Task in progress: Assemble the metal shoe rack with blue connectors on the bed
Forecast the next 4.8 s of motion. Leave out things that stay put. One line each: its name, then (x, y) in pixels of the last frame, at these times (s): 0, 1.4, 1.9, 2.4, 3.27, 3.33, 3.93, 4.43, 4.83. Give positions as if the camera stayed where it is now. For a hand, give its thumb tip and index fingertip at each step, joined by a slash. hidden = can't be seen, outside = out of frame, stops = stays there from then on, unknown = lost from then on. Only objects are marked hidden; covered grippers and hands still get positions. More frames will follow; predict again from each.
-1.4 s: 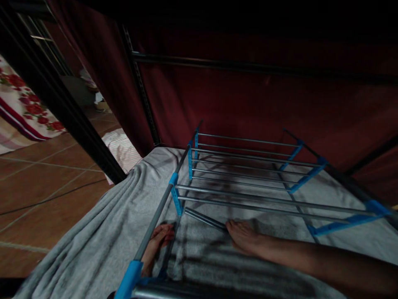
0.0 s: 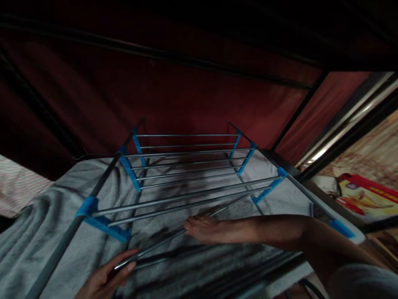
gray metal rod: (193, 225) (200, 225) (200, 226) (195, 227) (202, 220) stops
right hand: (185, 237)/(186, 231) (191, 240)/(185, 238) (191, 242)/(186, 239) (183, 241)/(182, 236) (173, 234)/(169, 239) (172, 234)/(169, 240) (172, 237)/(171, 240) (145, 241)/(138, 242) (137, 245)/(127, 235)

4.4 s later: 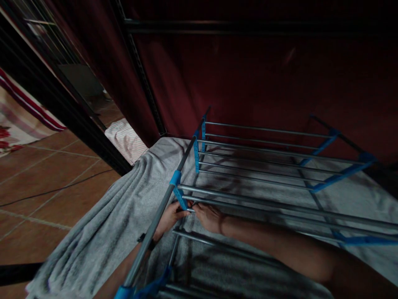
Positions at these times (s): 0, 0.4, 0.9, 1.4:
right hand: (199, 215)/(193, 213) (193, 215)/(186, 204) (193, 215)/(188, 212) (204, 226)/(194, 210)

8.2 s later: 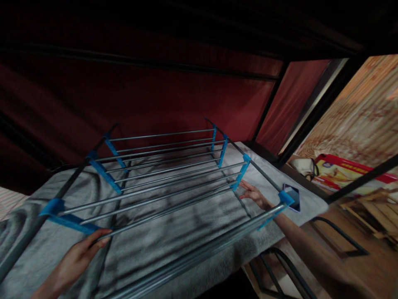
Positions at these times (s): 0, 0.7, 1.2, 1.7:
right hand: (244, 194)/(235, 183) (286, 154)/(282, 148) (171, 225)/(154, 218) (135, 228)/(127, 232)

